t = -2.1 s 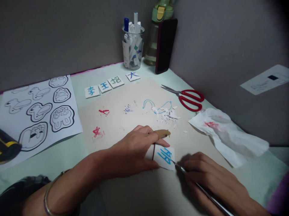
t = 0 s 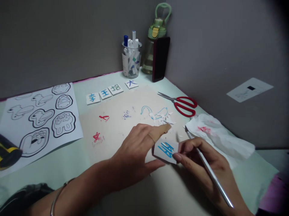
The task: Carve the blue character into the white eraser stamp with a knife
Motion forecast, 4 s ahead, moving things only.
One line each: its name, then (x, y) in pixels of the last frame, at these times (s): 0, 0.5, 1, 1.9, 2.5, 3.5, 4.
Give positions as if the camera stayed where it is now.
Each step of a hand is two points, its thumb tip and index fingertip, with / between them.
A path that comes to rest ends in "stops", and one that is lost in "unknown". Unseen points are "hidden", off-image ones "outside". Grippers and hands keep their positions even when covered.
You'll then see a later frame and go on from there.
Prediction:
white eraser stamp with blue character: (166, 150) (164, 149) (170, 152) (165, 148) (158, 149) (172, 160) hidden
silver craft knife: (209, 168) (202, 171) (198, 172) (205, 165) (219, 170) (213, 173) (230, 205)
left hand: (164, 157)/(169, 129) (164, 149)/(163, 126) (163, 152)/(173, 134) (155, 144)/(165, 128) (160, 161)/(164, 129) (174, 163)/(189, 147) (182, 189)/(201, 171)
right hand: (176, 152)/(186, 156) (171, 154)/(183, 159) (170, 155)/(180, 161) (173, 149)/(184, 156) (201, 152)/(185, 143) (189, 164)/(186, 172) (209, 200)/(203, 208)

